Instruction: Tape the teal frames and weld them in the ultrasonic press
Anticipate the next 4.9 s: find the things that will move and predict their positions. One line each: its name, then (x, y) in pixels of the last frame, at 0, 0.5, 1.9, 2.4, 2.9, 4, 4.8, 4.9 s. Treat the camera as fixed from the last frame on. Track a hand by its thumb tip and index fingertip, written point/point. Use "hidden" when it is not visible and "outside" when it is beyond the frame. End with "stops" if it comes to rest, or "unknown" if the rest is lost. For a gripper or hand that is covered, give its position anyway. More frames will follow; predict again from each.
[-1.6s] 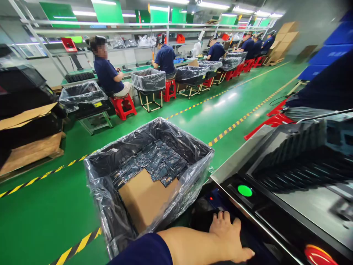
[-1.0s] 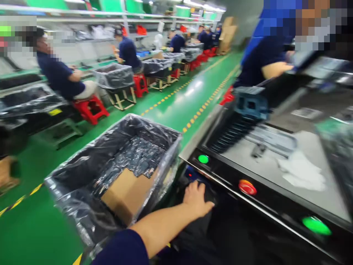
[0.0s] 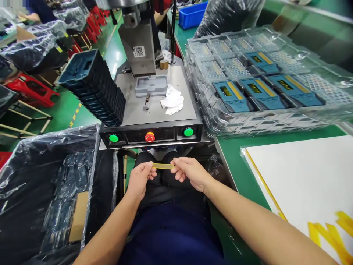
left hand: (154, 162)/(154, 166) (152, 166)/(153, 163) (149, 168)/(151, 163) (149, 168)/(152, 164) (149, 169)/(153, 165) (149, 173)/(155, 170) (154, 176)/(157, 173) (155, 176)/(158, 174)
right hand: (172, 159)/(170, 164) (169, 163)/(170, 164) (167, 167)/(168, 163) (167, 167)/(169, 163) (167, 167)/(169, 163) (168, 168)/(170, 164) (166, 171)/(166, 165) (166, 171)/(166, 166)

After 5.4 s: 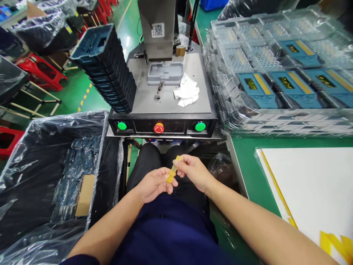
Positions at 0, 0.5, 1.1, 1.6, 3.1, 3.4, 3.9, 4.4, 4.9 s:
yellow tape strip: (174, 169) (175, 166) (176, 165) (176, 166) (178, 168) (180, 162) (174, 152) (160, 165) (159, 166)
teal plastic frame: (93, 42) (93, 42) (93, 42) (93, 42) (51, 15) (88, 148) (152, 172) (167, 162) (167, 161)
left hand: (171, 174)/(174, 176) (169, 173)/(173, 171) (142, 164)/(144, 161) (83, 169)/(87, 170) (38, 21)/(49, 33) (93, 133)/(102, 129) (147, 168)/(148, 162) (151, 155)/(161, 152) (151, 158)/(163, 155)
right hand: (173, 162)/(176, 167) (175, 159)/(179, 163) (172, 159)/(175, 161) (170, 160)/(175, 160) (176, 161)/(177, 165) (179, 153)/(180, 147) (181, 150)/(183, 147) (170, 177)/(162, 174) (168, 175)/(163, 174)

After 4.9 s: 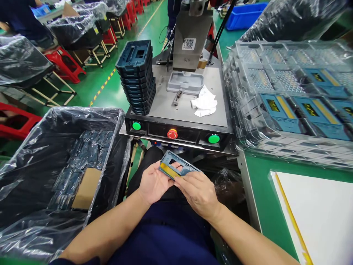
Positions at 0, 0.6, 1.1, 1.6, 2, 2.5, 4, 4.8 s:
yellow tape strip: (170, 171) (167, 171) (167, 171) (167, 170) (167, 171) (177, 137) (182, 82) (182, 82)
teal plastic frame: (179, 168) (177, 168) (173, 168) (173, 167) (172, 169) (185, 133) (185, 78) (191, 77)
left hand: (163, 162)/(175, 161) (159, 162)/(171, 160) (158, 162)/(169, 159) (157, 163)/(164, 159) (166, 172)/(163, 163) (151, 156)/(156, 157) (153, 158)/(156, 159) (151, 140)/(145, 124)
right hand: (178, 182)/(174, 180) (177, 183)/(172, 177) (176, 183)/(175, 175) (179, 184)/(182, 157) (180, 183)/(182, 158) (191, 149)/(198, 121) (190, 87)/(194, 76) (207, 145)/(206, 148)

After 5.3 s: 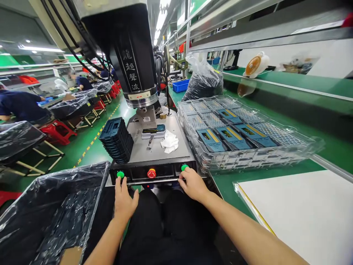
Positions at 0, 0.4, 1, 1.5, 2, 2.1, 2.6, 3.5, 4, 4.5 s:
yellow tape strip: (151, 133) (151, 133) (151, 133) (151, 133) (148, 132) (147, 134) (148, 195) (158, 221) (156, 219) (158, 225)
teal plastic frame: (154, 130) (154, 130) (154, 130) (151, 130) (149, 130) (147, 132) (150, 201) (161, 228) (159, 227) (160, 235)
left hand: (137, 190)/(128, 177) (153, 215)/(152, 199) (154, 208)/(153, 194) (151, 207)/(150, 194) (150, 208)/(150, 194) (149, 208)/(150, 194) (138, 200)/(142, 197) (152, 215)/(151, 216) (151, 216)/(146, 210) (153, 221)/(152, 213)
right hand: (180, 179)/(181, 180) (179, 179)/(181, 183) (158, 145)/(160, 142) (154, 132)/(159, 129) (152, 131)/(155, 133) (151, 133)/(154, 134) (151, 188)/(161, 195) (163, 220)/(161, 218) (163, 215)/(156, 212) (195, 244)/(191, 221)

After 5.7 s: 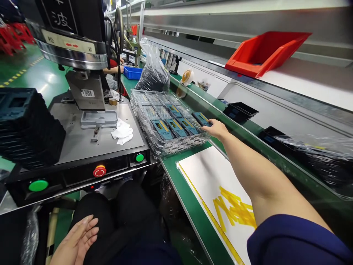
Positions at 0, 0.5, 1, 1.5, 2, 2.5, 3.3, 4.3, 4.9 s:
teal plastic frame: (14, 103) (14, 103) (14, 103) (14, 103) (14, 103) (14, 103) outside (108, 218) (96, 216)
yellow tape strip: hidden hidden hidden (225, 192) (172, 180) (131, 191) (127, 187) (113, 196) (106, 204)
right hand: (202, 128)/(207, 122) (202, 127)/(206, 125) (229, 192)/(225, 188) (223, 186)/(221, 184) (168, 177)/(167, 172) (127, 188)/(125, 189) (126, 173)/(127, 176) (122, 191)/(119, 193) (118, 202)/(113, 200)

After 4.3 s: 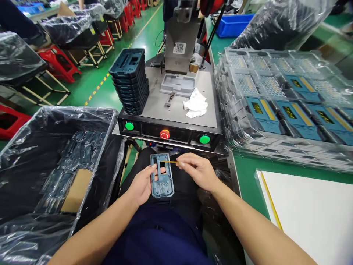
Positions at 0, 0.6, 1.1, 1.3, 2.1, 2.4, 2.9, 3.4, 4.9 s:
teal plastic frame: (162, 175) (155, 168) (158, 169) (159, 169) (166, 172) (167, 173) (167, 172) (164, 167) (184, 79)
yellow tape strip: (172, 162) (164, 165) (167, 163) (168, 162) (161, 162) (163, 163) (160, 166) (157, 166) (178, 84)
left hand: (158, 166)/(160, 166) (157, 162)/(155, 161) (161, 163)/(158, 162) (162, 164)/(158, 162) (153, 157)/(164, 159) (155, 158)/(166, 159) (155, 158)/(165, 159) (153, 157)/(161, 157) (143, 154)/(150, 156)
right hand: (181, 163)/(177, 162) (173, 170)/(170, 165) (175, 164)/(176, 161) (176, 163)/(177, 160) (178, 178)/(167, 172) (176, 183)/(167, 174) (170, 181)/(162, 178) (164, 185)/(166, 161) (184, 86)/(184, 80)

